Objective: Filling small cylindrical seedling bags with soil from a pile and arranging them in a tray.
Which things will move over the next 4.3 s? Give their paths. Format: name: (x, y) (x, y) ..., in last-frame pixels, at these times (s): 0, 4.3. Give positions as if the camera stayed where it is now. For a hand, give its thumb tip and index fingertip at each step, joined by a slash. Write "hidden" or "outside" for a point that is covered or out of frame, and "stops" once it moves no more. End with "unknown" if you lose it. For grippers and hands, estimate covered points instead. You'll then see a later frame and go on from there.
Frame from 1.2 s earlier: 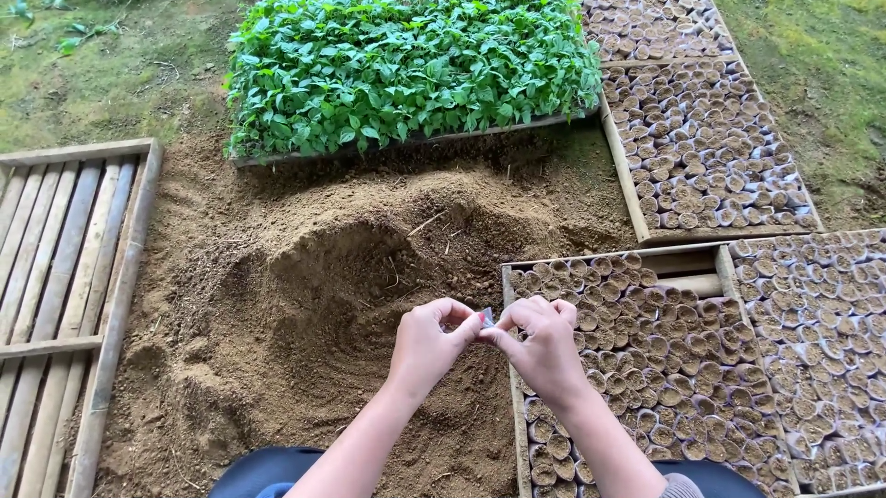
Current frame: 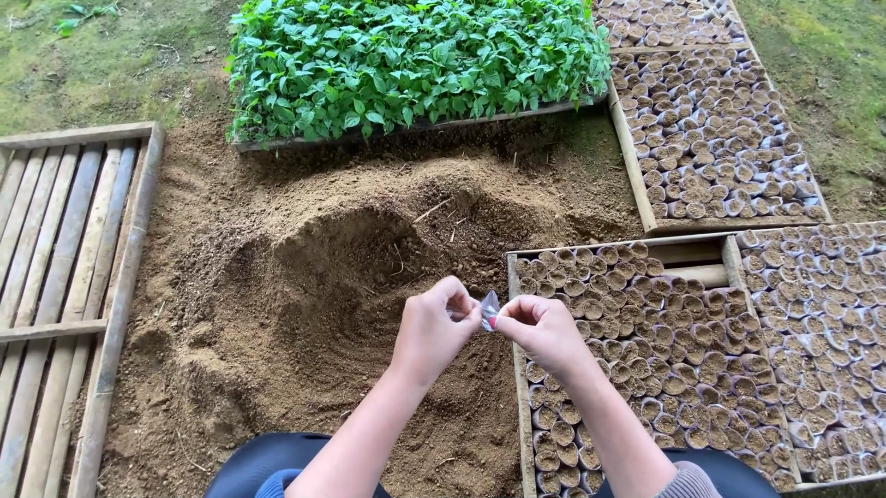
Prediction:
left hand: (477, 312)/(469, 316) (419, 438)/(413, 449)
right hand: (494, 325)/(496, 325) (411, 360)/(413, 364)

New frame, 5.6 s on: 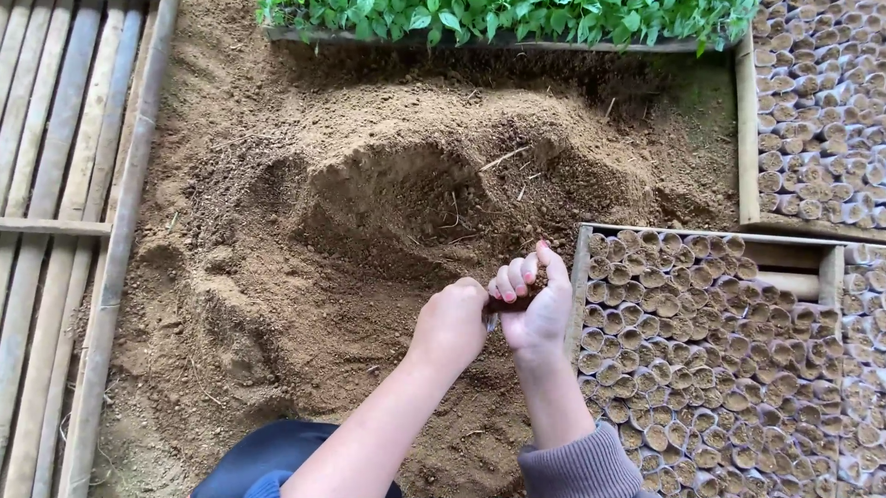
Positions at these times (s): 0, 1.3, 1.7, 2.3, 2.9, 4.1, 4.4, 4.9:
small clear plastic seedling bag: (490, 314) (474, 290) (471, 291) (428, 279) (450, 289) (463, 309) (457, 305) (461, 299)
left hand: (477, 310)/(478, 313) (463, 300)/(474, 279) (446, 299)/(460, 257) (441, 299)/(442, 279) (461, 309)/(456, 287) (464, 325)/(463, 301) (462, 315)/(466, 290) (459, 314)/(462, 291)
right hand: (541, 243)/(534, 283) (480, 280)/(487, 269) (480, 288)/(475, 276) (483, 291)/(479, 285) (492, 279)/(491, 304) (494, 258)/(486, 303) (461, 301)/(479, 284) (471, 300)/(475, 292)

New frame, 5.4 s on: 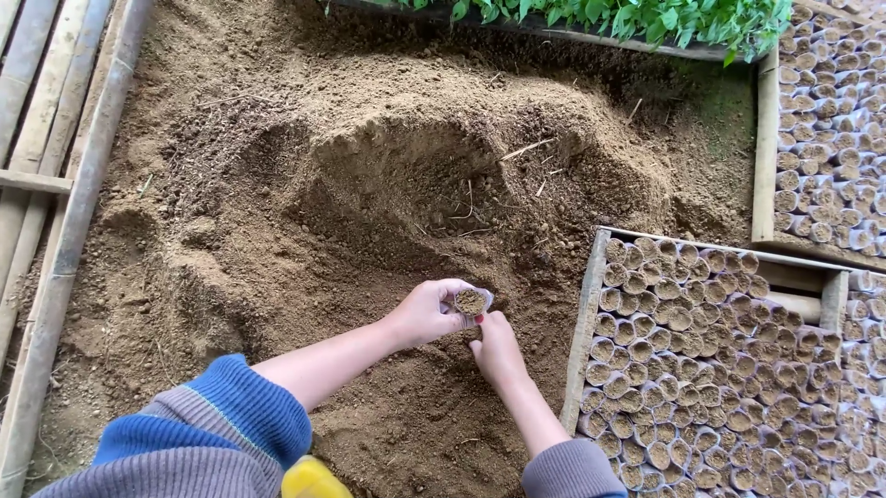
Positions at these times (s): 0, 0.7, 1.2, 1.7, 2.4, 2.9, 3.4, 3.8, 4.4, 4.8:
small clear plastic seedling bag: (471, 302) (472, 308) (466, 306) (467, 309) (468, 310) (470, 310) (465, 305) (467, 304) (472, 307) (513, 312)
left hand: (479, 321)/(482, 292) (486, 337)/(473, 313) (470, 330)/(457, 317) (478, 330)/(465, 312) (471, 328)/(454, 314) (474, 327)/(472, 304) (464, 328)/(463, 304) (463, 326)/(454, 314) (473, 327)/(465, 313) (510, 330)/(517, 310)
right hand: (475, 342)/(477, 328) (552, 254)/(524, 290) (469, 301)/(481, 277) (476, 306)/(491, 284) (474, 296)/(494, 276) (475, 288)/(490, 271) (483, 344)/(479, 334) (493, 309)/(479, 298) (478, 303)/(486, 275) (514, 303)/(527, 282)

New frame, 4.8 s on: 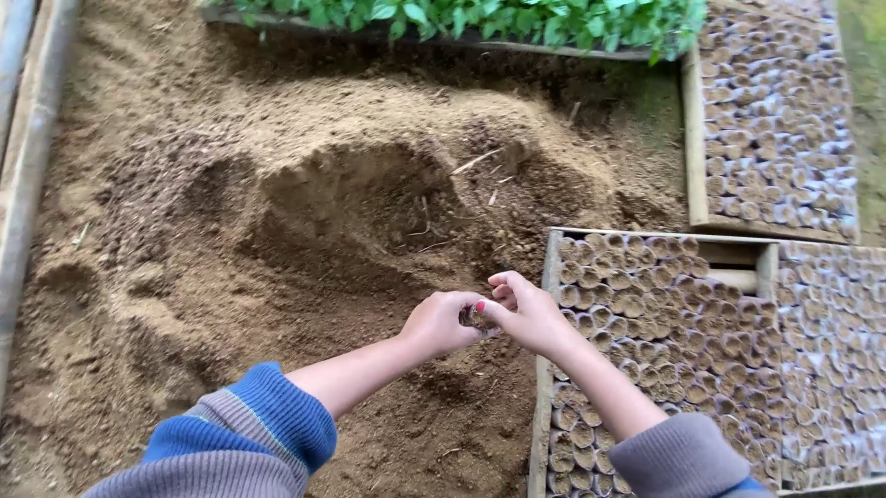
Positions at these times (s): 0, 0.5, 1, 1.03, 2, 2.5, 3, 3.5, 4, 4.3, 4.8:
small clear plastic seedling bag: (480, 318) (529, 342) (577, 342) (579, 342) (628, 351) (735, 297) (690, 274) (709, 269) (718, 269) stops
left hand: (479, 335)/(484, 315) (538, 363)/(543, 328) (579, 354)/(576, 325) (581, 354)/(577, 325) (621, 367)/(605, 327) (529, 347)/(502, 331) (516, 353)/(475, 340) (515, 357)/(473, 342) (532, 339)/(509, 327) (517, 328)/(511, 316) (453, 276)/(471, 266)
right hand: (480, 309)/(491, 287) (531, 345)/(526, 321) (581, 347)/(571, 315) (586, 348)/(573, 316) (628, 351)/(616, 330) (730, 299)/(724, 291) (688, 269)/(684, 268) (715, 270)/(708, 263) (629, 335)/(615, 326) (573, 303)/(562, 298) (491, 316)/(497, 303)

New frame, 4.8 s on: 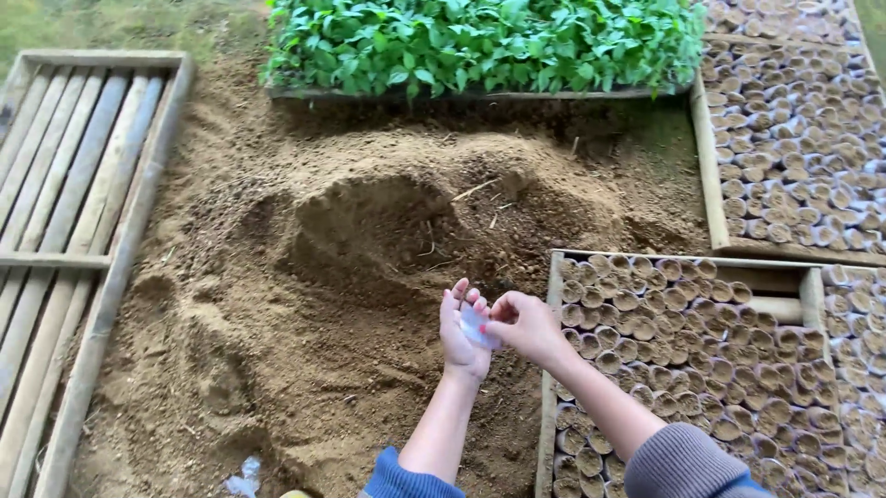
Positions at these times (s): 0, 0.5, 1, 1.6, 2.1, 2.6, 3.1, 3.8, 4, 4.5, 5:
small clear plastic seedling bag: hidden (489, 311) (502, 314) (466, 303) (460, 314) (452, 322) (440, 326) (420, 344) (419, 356) (429, 351) (430, 349)
bunch of flat empty plastic bags: (475, 325) (482, 329) (458, 319) (423, 305) (425, 322) (417, 316) (417, 322) (399, 340) (402, 340) (408, 332) (416, 348)
left hand: (446, 289)/(465, 281) (465, 301)/(472, 286) (462, 332)/(459, 326) (461, 303)/(459, 297) (462, 323)/(456, 322) (443, 325)/(437, 323) (435, 329)/(432, 324) (408, 344)/(413, 341) (408, 345)/(414, 342) (414, 348)/(420, 341) (421, 356)/(428, 354)
right hand: (485, 328)/(492, 317) (498, 295)/(494, 297) (519, 295)/(512, 303) (472, 306)/(471, 320) (463, 319)/(472, 328) (459, 322)/(468, 335) (447, 331)/(452, 331) (445, 339)/(449, 336) (429, 373)/(436, 371) (431, 338)/(441, 336) (432, 336)/(438, 333)

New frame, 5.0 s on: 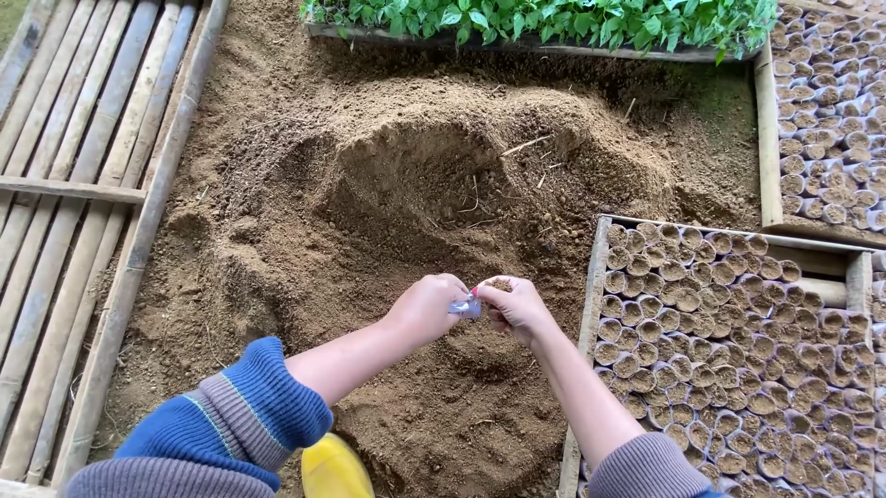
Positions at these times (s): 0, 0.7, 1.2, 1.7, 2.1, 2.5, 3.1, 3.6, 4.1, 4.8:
small clear plastic seedling bag: (469, 307) (483, 313) (482, 311) (482, 304) (478, 302) (470, 302) (473, 295) (475, 291) (476, 298) (463, 290)
bunch of flat empty plastic bags: (455, 306) (462, 304) (462, 301) (459, 298) (449, 290) (437, 292) (448, 298) (450, 294) (451, 298) (442, 287)
left hand: (460, 314)/(467, 312) (471, 320)/(478, 310) (470, 316)/(478, 299) (468, 316)/(477, 298) (466, 296)/(472, 283) (446, 316)/(463, 285) (471, 320)/(472, 313) (469, 317)/(473, 309) (471, 316)/(478, 296) (470, 306)/(468, 295)
right hand: (473, 294)/(479, 293) (509, 239)/(509, 275) (505, 238)/(498, 269) (489, 249)/(476, 277) (470, 295)/(471, 285) (474, 299)/(474, 285) (515, 248)/(510, 240) (507, 265)/(499, 257) (491, 297)/(484, 273) (475, 284)/(474, 287)

